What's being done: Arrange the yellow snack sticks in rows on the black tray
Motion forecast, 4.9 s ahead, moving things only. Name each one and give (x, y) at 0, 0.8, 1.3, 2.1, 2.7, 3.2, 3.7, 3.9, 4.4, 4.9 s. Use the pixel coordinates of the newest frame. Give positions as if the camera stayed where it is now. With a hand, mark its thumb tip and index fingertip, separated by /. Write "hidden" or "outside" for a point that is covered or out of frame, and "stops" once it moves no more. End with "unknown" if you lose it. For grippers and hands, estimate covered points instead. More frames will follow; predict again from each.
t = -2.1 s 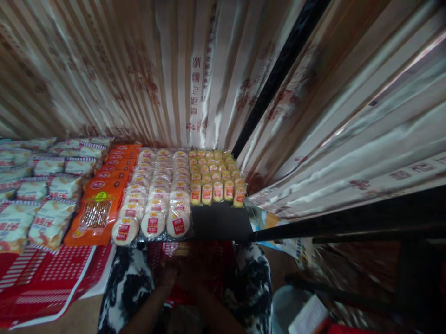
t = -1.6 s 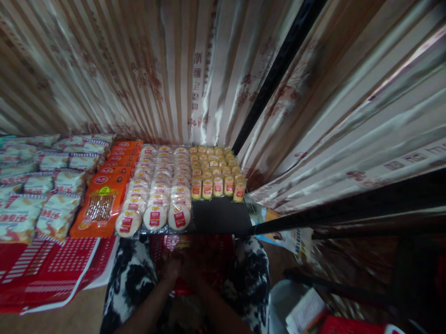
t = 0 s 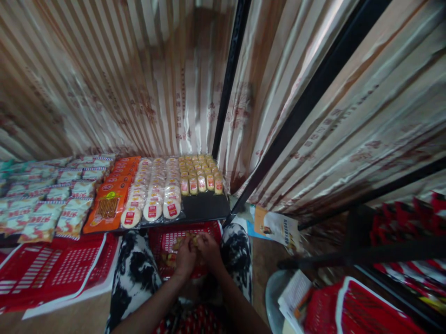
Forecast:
yellow wrapped snack stick: (194, 241) (196, 237) (196, 236) (196, 232) (198, 231) (199, 224) (199, 219) (198, 216) (200, 213) (203, 209)
left hand: (192, 245)/(194, 236) (191, 237)/(193, 233) (194, 236)/(192, 230) (197, 233)/(198, 226) (196, 230)/(197, 226) unknown
right hand: (199, 237)/(196, 237) (206, 231)/(200, 238) (206, 231)/(200, 233) (203, 230)/(197, 229) (207, 229)/(200, 229) (207, 226)/(200, 223) (206, 224)/(202, 219) (202, 225)/(201, 217) (202, 223)/(201, 215) (208, 217)/(207, 207)

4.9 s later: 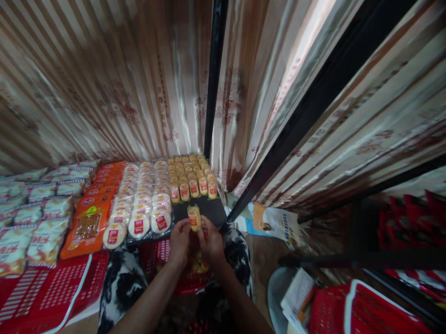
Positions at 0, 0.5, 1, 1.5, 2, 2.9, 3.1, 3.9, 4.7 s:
yellow wrapped snack stick: (194, 219) (197, 212) (200, 205) (201, 198) (202, 195) stops
left hand: (192, 225)/(191, 220) (194, 220)/(194, 214) (196, 213)/(198, 207) (197, 206)/(199, 199) (196, 203)/(199, 197) (198, 201)/(200, 195) (198, 202)/(201, 196) (200, 206)/(202, 196) (198, 217)/(203, 213)
right hand: (201, 229)/(199, 216) (203, 220)/(202, 209) (204, 215)/(204, 202) (204, 210)/(205, 197) (205, 207)/(206, 195) (207, 205)/(207, 195) (208, 205)/(208, 195) (208, 205)/(207, 196) (205, 218)/(200, 212)

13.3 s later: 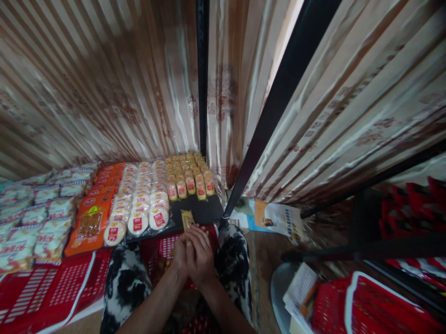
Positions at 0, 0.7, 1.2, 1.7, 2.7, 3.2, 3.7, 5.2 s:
yellow wrapped snack stick: (188, 221) (186, 215) (192, 212) (190, 203) (191, 194) stops
right hand: (192, 244)/(183, 233) (196, 230)/(193, 221) (199, 224)/(195, 217) (196, 215)/(193, 206) (194, 210)/(190, 200) (195, 211)/(189, 202) (198, 210)/(194, 201) (196, 227)/(191, 216)

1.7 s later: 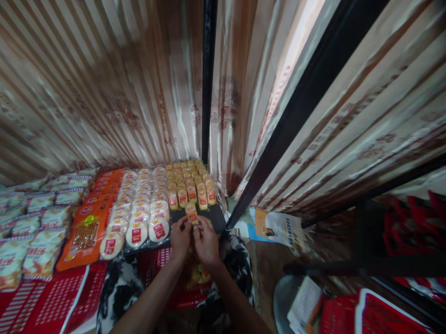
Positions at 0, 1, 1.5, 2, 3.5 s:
yellow wrapped snack stick: (192, 213) (192, 203) stops
left hand: (189, 221)/(189, 218) (189, 209)/(189, 207) (190, 209)/(190, 207) (190, 211)/(189, 208) (192, 231)/(197, 231)
right hand: (198, 227)/(194, 217) (195, 221)/(192, 210) (196, 222)/(190, 212) (200, 221)/(196, 211) (198, 240)/(192, 227)

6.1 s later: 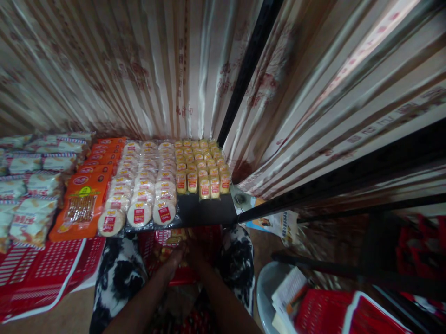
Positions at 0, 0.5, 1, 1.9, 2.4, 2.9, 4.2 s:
yellow wrapped snack stick: hidden hidden hidden (191, 254) (191, 258) (186, 258) (180, 253)
left hand: (185, 242)/(189, 244) (187, 252)/(192, 248) (185, 258)/(187, 248) (184, 259)/(191, 247) (183, 259)/(194, 251) (179, 252)/(187, 255) (174, 239)/(180, 249)

